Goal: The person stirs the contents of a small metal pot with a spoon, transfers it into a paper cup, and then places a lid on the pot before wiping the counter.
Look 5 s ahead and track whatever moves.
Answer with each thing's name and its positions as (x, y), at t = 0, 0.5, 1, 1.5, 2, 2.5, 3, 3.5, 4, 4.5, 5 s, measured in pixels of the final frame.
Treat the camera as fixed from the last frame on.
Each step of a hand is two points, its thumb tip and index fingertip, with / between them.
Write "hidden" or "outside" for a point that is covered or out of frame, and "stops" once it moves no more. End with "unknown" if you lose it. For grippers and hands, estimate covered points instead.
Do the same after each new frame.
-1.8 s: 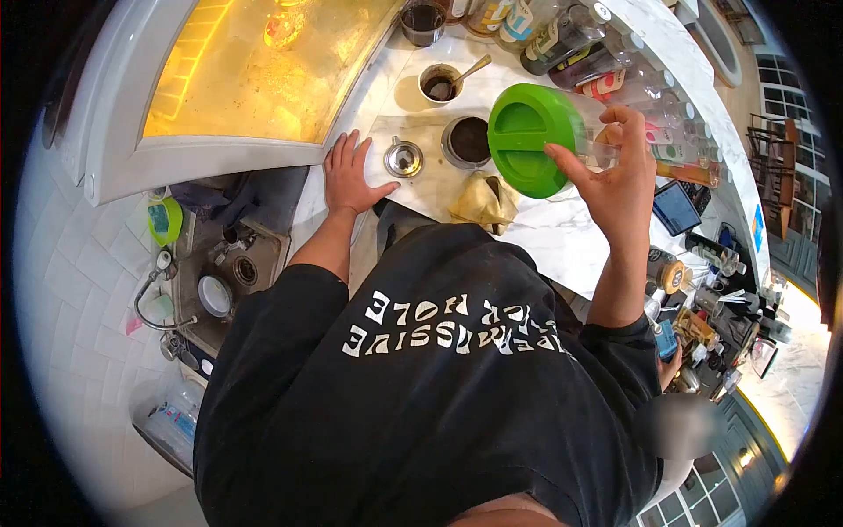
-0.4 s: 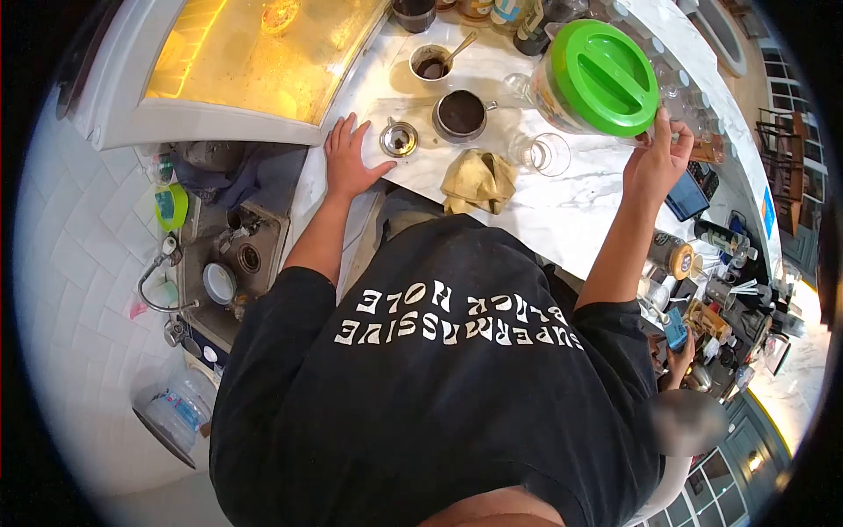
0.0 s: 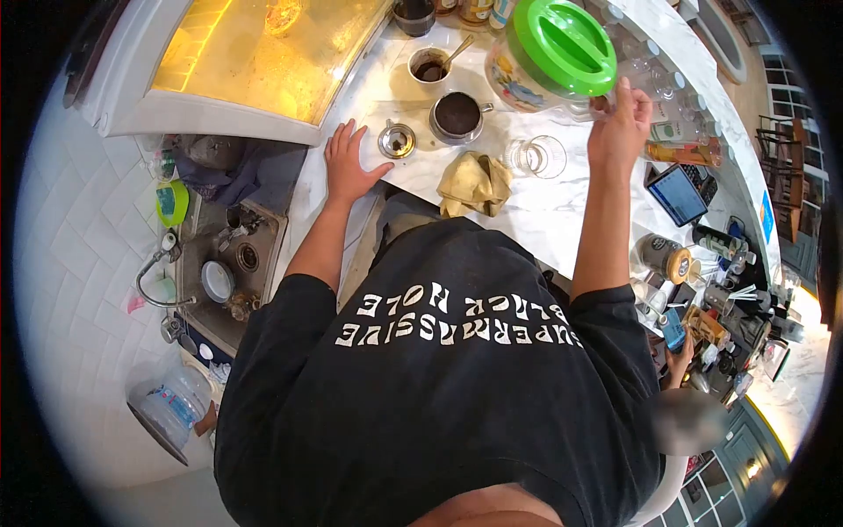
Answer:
clear plastic pitcher with green lid: (549, 58) (520, 51) (498, 40) (494, 44) stops
small round metal lid: (396, 141) (396, 141) (396, 141) (396, 141) (396, 141) (396, 141) (396, 141) (393, 143) (390, 151) (391, 157) (391, 158)
right hand: (623, 81)/(630, 92) (581, 63)/(590, 73) (549, 46)/(556, 54) (531, 54)/(539, 58) (518, 69)/(522, 69) (526, 113)/(535, 110) (393, 177)/(395, 170) (393, 125)/(387, 117) (393, 132)/(394, 126) (403, 137)/(403, 134) (406, 157)/(411, 150)

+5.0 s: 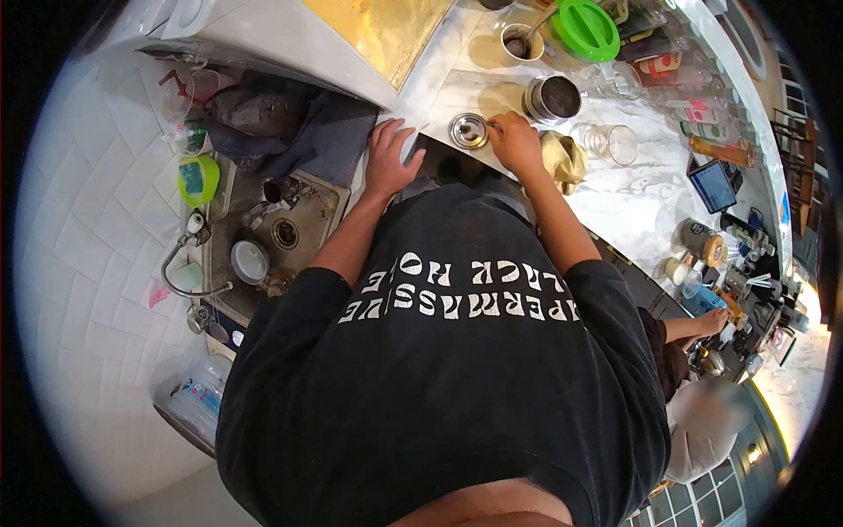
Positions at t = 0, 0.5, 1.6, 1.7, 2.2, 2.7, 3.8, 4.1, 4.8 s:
small round metal lid: (468, 130) (469, 129) (581, 94) (582, 92) (572, 82) (570, 78) (558, 97) stops
right hand: (486, 130)/(489, 124) (486, 130)/(492, 129) (598, 105)/(608, 101) (599, 103)/(609, 98) (591, 90)/(600, 87) (585, 84)/(595, 86) (575, 124)/(568, 114) (572, 127)/(566, 115) (567, 131)/(563, 112)

